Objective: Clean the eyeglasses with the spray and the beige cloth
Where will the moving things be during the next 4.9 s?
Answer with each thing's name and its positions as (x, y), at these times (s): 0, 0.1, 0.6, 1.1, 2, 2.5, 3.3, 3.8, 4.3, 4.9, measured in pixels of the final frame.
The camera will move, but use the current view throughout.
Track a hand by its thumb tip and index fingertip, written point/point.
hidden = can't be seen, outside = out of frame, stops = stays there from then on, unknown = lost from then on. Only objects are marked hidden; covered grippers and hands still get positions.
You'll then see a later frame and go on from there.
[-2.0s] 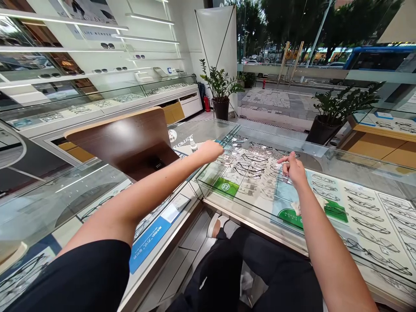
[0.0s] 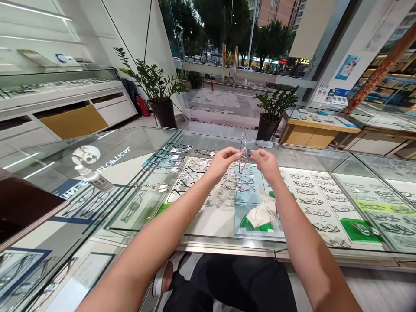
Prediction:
thin-framed clear eyeglasses: (244, 152) (245, 152) (244, 151) (247, 153) (247, 153) (238, 153) (248, 151) (260, 149) (265, 146) (255, 148)
small white spray bottle: (98, 179) (98, 179) (98, 179) (98, 179) (98, 179) (98, 179) (98, 179) (84, 174) (146, 163) (215, 151)
left hand: (244, 155)/(242, 155) (245, 155)/(242, 155) (239, 153)/(236, 155) (244, 156)/(241, 159) (240, 150)/(236, 152) (230, 144)/(226, 147) (233, 154)/(230, 149) (102, 173)/(60, 172) unknown
right hand: (253, 151)/(253, 160) (247, 155)/(250, 159) (263, 149)/(262, 152) (254, 152)/(255, 155) (261, 150)/(261, 154) (261, 151)/(266, 149) (247, 158)/(245, 153) (255, 154)/(253, 152) (260, 151)/(257, 150) (255, 151)/(250, 155)

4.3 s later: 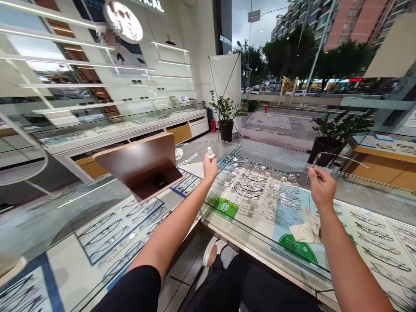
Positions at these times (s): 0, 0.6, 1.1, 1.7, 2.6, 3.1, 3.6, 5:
thin-framed clear eyeglasses: (317, 166) (306, 167) (293, 169) (290, 170) (302, 165) (315, 165) (330, 168) (378, 227)
small white spray bottle: (223, 162) (271, 162) (276, 166) (279, 168) (286, 171) (218, 158) (198, 168) (198, 173)
beige cleaning cloth: (306, 230) (306, 230) (306, 230) (306, 230) (306, 230) (306, 230) (306, 230) (330, 206)
right hand: (311, 170)/(308, 169) (305, 169)/(300, 172) (294, 173)/(290, 177) (290, 174)/(286, 179) (307, 167)/(304, 170) (322, 166)/(318, 169) (338, 172)/(331, 177) (404, 229)/(391, 235)

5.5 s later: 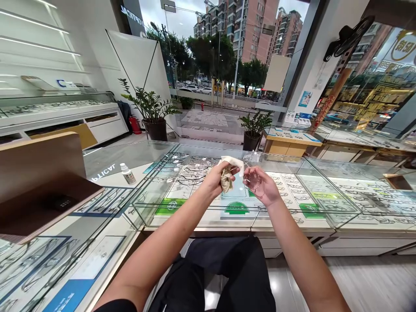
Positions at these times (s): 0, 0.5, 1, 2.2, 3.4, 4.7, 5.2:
thin-framed clear eyeglasses: (250, 168) (244, 168) (243, 168) (239, 169) (233, 169) (235, 177) (234, 180)
beige cleaning cloth: (229, 172) (227, 174) (226, 174) (211, 191) (215, 191) (221, 197) (223, 199)
left hand: (233, 161)/(231, 163) (232, 166)/(231, 166) (230, 166)/(229, 165) (211, 196)/(211, 188) (218, 180)/(218, 182) (219, 193)/(216, 192) (225, 192)/(223, 191)
right hand: (254, 169)/(253, 172) (250, 169)/(248, 173) (248, 169)/(247, 172) (243, 170)/(242, 172) (239, 172)/(238, 176) stops

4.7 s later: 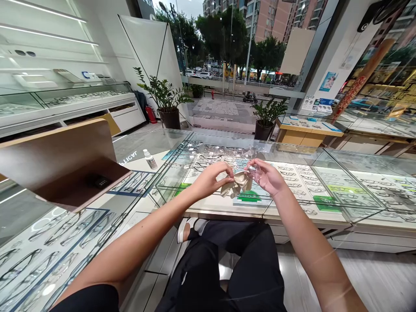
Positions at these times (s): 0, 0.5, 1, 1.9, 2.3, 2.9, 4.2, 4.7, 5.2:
thin-framed clear eyeglasses: (250, 165) (249, 167) (245, 168) (236, 170) (236, 168) (234, 149) (232, 146) (233, 146) (240, 147)
beige cleaning cloth: (237, 184) (239, 186) (236, 186) (230, 165) (235, 160) (235, 144) (232, 142) (232, 141) (226, 159)
left hand: (235, 180)/(232, 179) (241, 179)/(238, 178) (240, 173)/(235, 180) (236, 157)/(227, 156) (238, 162)/(239, 159) (236, 146)/(236, 148) (234, 142)/(233, 144) (229, 136)/(232, 141) (232, 147)/(231, 154)
right hand: (254, 161)/(252, 164) (254, 159)/(251, 163) (252, 160)/(251, 163) (240, 166)/(238, 172) (239, 166)/(238, 171) (236, 149)/(235, 154) (232, 146)/(231, 151) (237, 143)/(236, 147) (239, 153)/(239, 157)

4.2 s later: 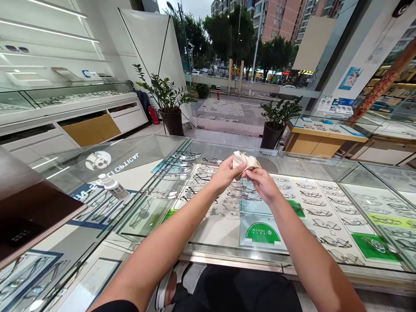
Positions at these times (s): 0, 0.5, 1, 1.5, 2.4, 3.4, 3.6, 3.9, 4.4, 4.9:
thin-framed clear eyeglasses: (245, 170) (246, 169) (258, 173) (242, 174) (252, 163) (255, 164) (251, 166) (247, 172) stops
beige cleaning cloth: (244, 163) (245, 162) (234, 190) (235, 207) (245, 188) (241, 172) (241, 172) (240, 176) (237, 181) (236, 179)
left hand: (248, 164)/(245, 164) (240, 155)/(245, 159) (245, 171)/(242, 179) (242, 191)/(239, 194) (252, 175)/(251, 175) (242, 162)/(242, 167) (238, 158)/(240, 166) (243, 168)/(245, 172) (249, 171)/(244, 173) (247, 173)/(244, 173)
right hand: (245, 171)/(243, 177) (253, 167)/(250, 171) (257, 186)/(257, 191) (257, 185)/(257, 190) (249, 168)/(250, 171) (259, 161)/(256, 166) (252, 167)/(252, 172) (246, 176)/(249, 181) (244, 178)/(249, 185) (245, 177)/(246, 180)

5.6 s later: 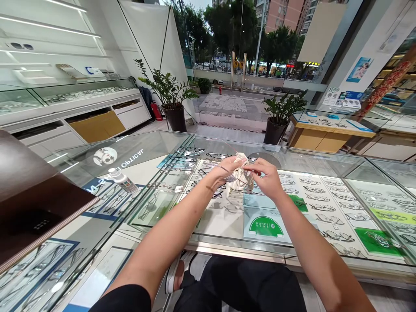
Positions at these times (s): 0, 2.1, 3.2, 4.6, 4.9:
thin-framed clear eyeglasses: (241, 172) (283, 147) (258, 157) (267, 156) (268, 160)
beige cleaning cloth: (239, 173) hidden (251, 173) (164, 192) (144, 204)
right hand: (247, 170)/(242, 169) (283, 151)/(282, 152) (258, 160)/(258, 161) (271, 157)/(270, 156) (272, 156)/(271, 156)

